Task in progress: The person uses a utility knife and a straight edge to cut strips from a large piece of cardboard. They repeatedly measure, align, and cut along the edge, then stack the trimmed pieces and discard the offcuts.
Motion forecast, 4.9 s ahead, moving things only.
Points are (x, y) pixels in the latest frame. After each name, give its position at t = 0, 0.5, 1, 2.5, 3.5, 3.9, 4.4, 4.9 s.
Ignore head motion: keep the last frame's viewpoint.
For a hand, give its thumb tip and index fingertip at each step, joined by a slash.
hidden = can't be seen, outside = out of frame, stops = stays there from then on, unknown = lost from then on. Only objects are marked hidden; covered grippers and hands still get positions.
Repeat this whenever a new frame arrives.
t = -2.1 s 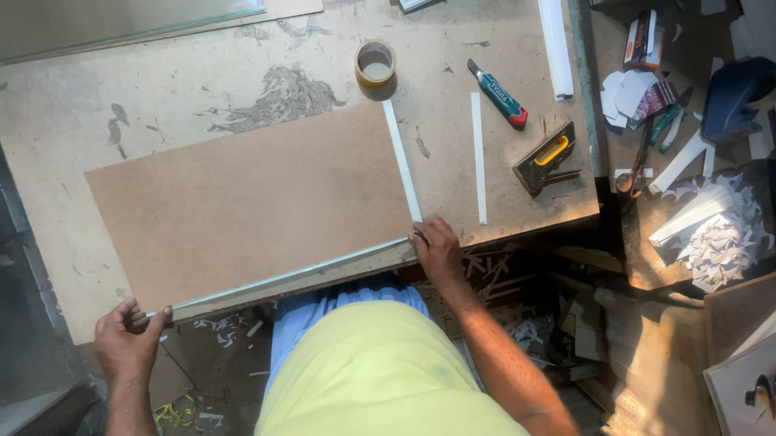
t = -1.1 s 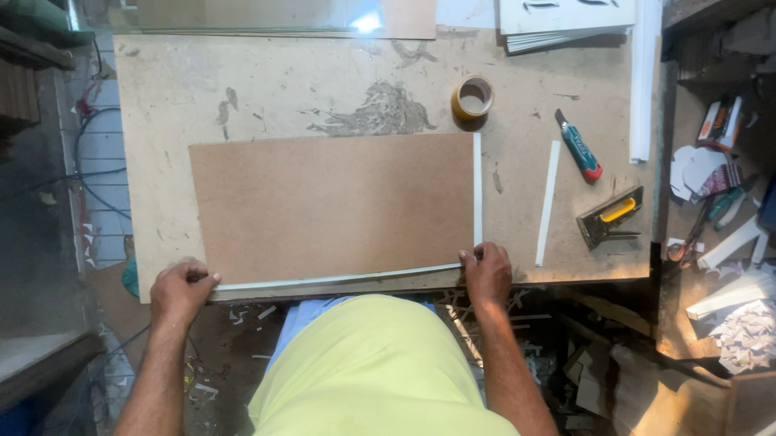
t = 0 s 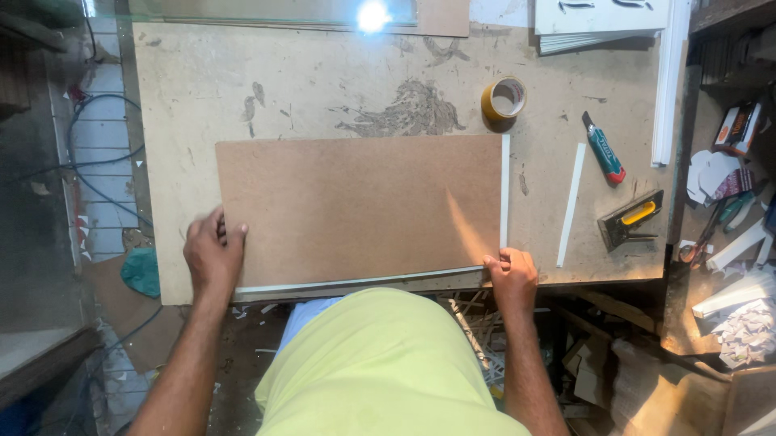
brown rectangular board: (364, 210) (364, 206) (365, 207) (369, 207) (370, 207) (376, 206) (378, 193) (378, 193)
teal and red utility knife: (604, 151) (604, 151) (604, 151) (604, 151) (604, 151) (604, 151) (604, 151) (559, 153)
left hand: (242, 228)/(222, 208) (255, 287)/(227, 258) (258, 286)/(233, 259) (261, 270)/(229, 251) (244, 175)/(215, 166) (463, 224)/(457, 165) (476, 220)/(487, 148) (470, 223)/(481, 151)
right hand: (488, 259)/(501, 252) (490, 268)/(500, 255) (492, 265)/(505, 251) (497, 259)/(511, 233) (492, 255)/(501, 232) (499, 247)/(501, 233) (571, 187)/(586, 175) (554, 166)/(550, 170)

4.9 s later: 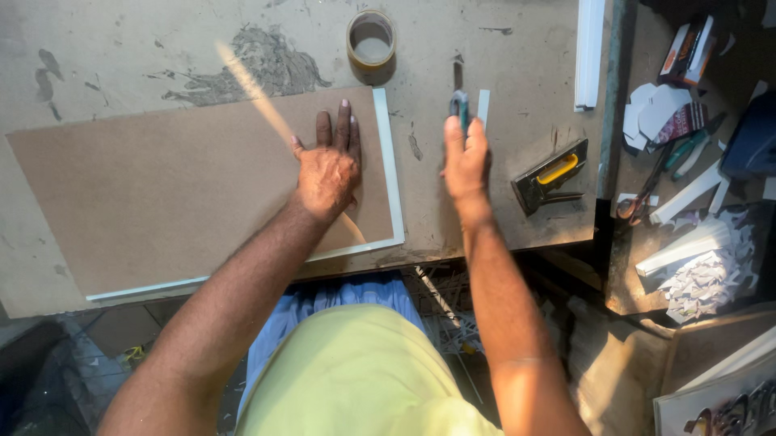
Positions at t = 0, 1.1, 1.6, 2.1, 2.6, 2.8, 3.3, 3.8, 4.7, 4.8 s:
teal and red utility knife: (460, 109) (380, 143) (403, 284) (406, 190) (381, 127) (380, 126) (406, 288) (409, 178) (394, 173) (402, 221)
bunch of white paper offcut strips: hidden hidden (390, 165) (411, 168) stops
left hand: (350, 210)/(352, 120) (343, 215)/(351, 125) (351, 212)/(353, 120) (348, 217)/(349, 125) (351, 174)/(352, 124) (350, 181)/(351, 123) (354, 212)/(353, 120) stops
right hand: (453, 127)/(453, 131) (375, 146)/(377, 114) (397, 283)/(400, 251) (399, 192)/(409, 157) (376, 132)/(381, 100) (374, 131)/(378, 98) (402, 289)/(405, 260) (400, 177)/(407, 145) (390, 179)/(390, 150) (399, 224)/(398, 195)

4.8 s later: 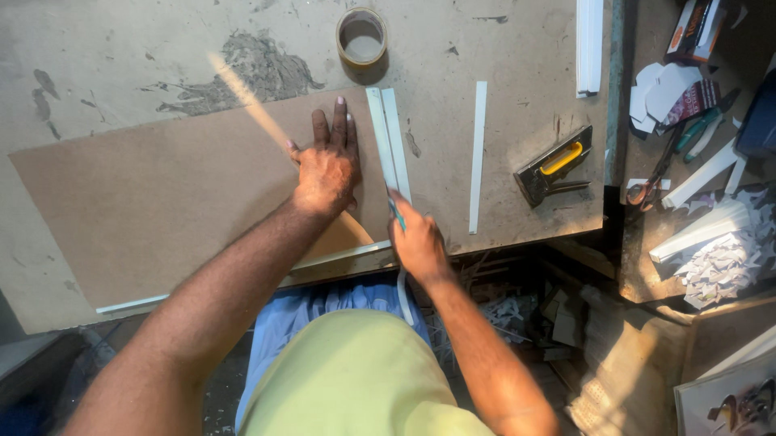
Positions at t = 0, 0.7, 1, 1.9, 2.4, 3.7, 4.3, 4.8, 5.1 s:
teal and red utility knife: (398, 216) (396, 151) (376, 119) (415, 291) (385, 127) (421, 239) (375, 111) (411, 250) (434, 268)
right hand: (395, 219)/(394, 190) (393, 162)/(398, 127) (373, 125)/(376, 90) (409, 288)/(409, 258) (383, 133)/(388, 99) (416, 239)/(419, 205) (374, 120)/(373, 87) (404, 251)/(403, 220) (425, 268)/(427, 237)

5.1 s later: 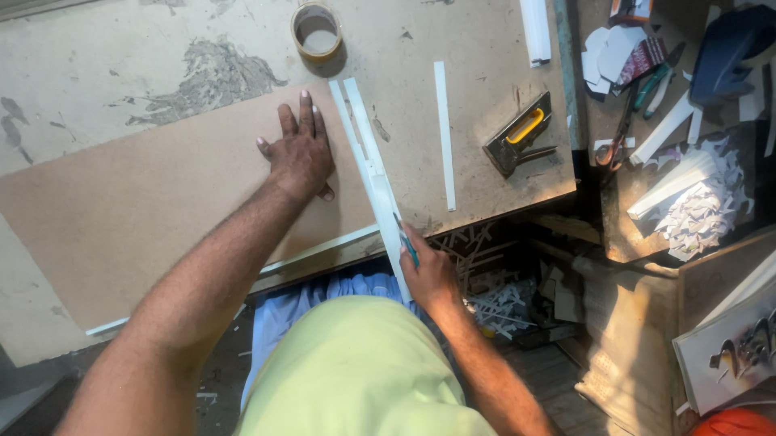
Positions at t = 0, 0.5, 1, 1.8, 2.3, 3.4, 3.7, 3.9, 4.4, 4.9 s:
brown rectangular board: (188, 206) (188, 206) (188, 206) (188, 206) (188, 206) (210, 189) (213, 183) (204, 185) (190, 250) (200, 221)
stack of white printed sheets: (274, 268) (274, 268) (274, 268) (274, 268) (274, 268) (224, 283) (222, 282) (204, 299) (119, 267) (125, 219)
teal and red utility knife: (409, 247) (476, 281) (369, 155) (345, 173) (367, 246) (369, 239) stops
bunch of white paper offcut strips: (380, 188) (475, 238) hidden hidden hidden hidden hidden hidden hidden hidden
left hand: (328, 201)/(315, 109) (328, 199)/(315, 104) (332, 201)/(315, 109) (312, 161)/(316, 106) (318, 170)/(313, 105) (60, 227)/outside (29, 218)/(31, 219) (15, 227)/(14, 216) outside (13, 279)/outside
right hand: (403, 251)/(402, 222) (470, 277)/(485, 257) (383, 161)/(391, 132) (372, 181)/(373, 159) (386, 237)/(392, 209) (344, 162)/(375, 127) (345, 137)/(364, 127) (334, 161)/(340, 140) (375, 218)/(372, 198) (352, 216)/(352, 188)

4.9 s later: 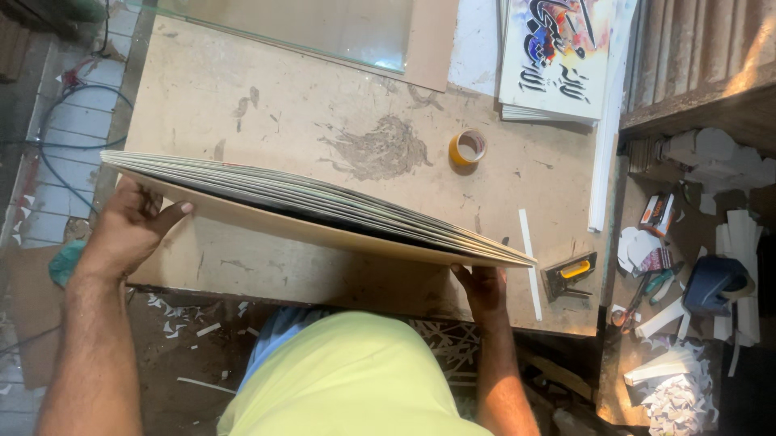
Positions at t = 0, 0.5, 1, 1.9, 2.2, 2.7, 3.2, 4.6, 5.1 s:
brown rectangular board: (318, 235) (324, 248) (314, 261) (323, 250) (333, 237) (330, 240) (312, 248) (337, 252) (330, 252)
stack of white printed sheets: (318, 201) (329, 231) (319, 240) (329, 216) (354, 178) (348, 184) (362, 188) (359, 195) (359, 195)
left hand: (188, 212)/(170, 201) (198, 219)/(191, 196) (195, 223)/(188, 205) (195, 236)/(183, 217) (227, 224)/(221, 209) (213, 219)/(158, 204) (405, 324)/(371, 327) (423, 360)/(393, 356) (422, 359)/(393, 358)
right hand: (453, 268)/(462, 246) (463, 273)/(467, 261) (457, 272)/(460, 274) (453, 291)/(459, 274) (436, 295)/(439, 289) (428, 290)/(424, 284) (422, 290)/(418, 290) (475, 267)/(463, 250) (471, 265)/(459, 250)

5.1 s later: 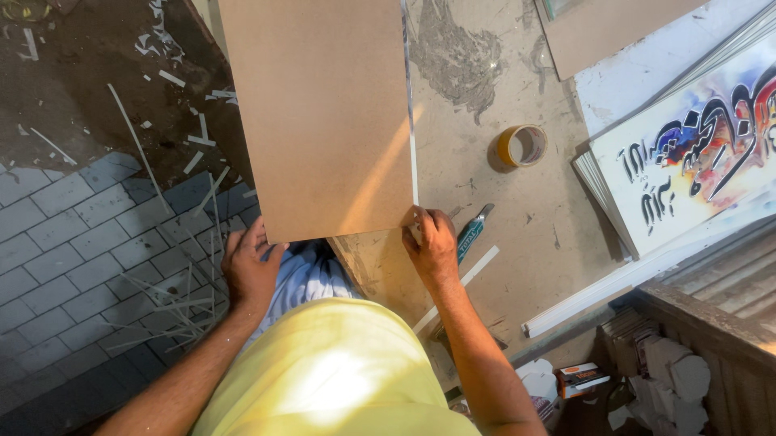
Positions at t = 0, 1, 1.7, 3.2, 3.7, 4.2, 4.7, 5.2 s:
brown rectangular board: (323, 79) (314, 87) (309, 73) (304, 48) (316, 53) (315, 56) (311, 51) (321, 52)
left hand: (283, 246)/(263, 217) (226, 2)/outside outside (261, 208)/(257, 197) (258, 206)/(254, 195) (255, 208)/(253, 198) (254, 210)/(251, 199) (253, 63)/(221, 43)
right hand: (408, 231)/(416, 207) outside outside (410, 187)/(412, 183) (408, 195)/(410, 192) (406, 198)/(408, 194) (401, 192)/(406, 191) (400, 192)/(412, 193)

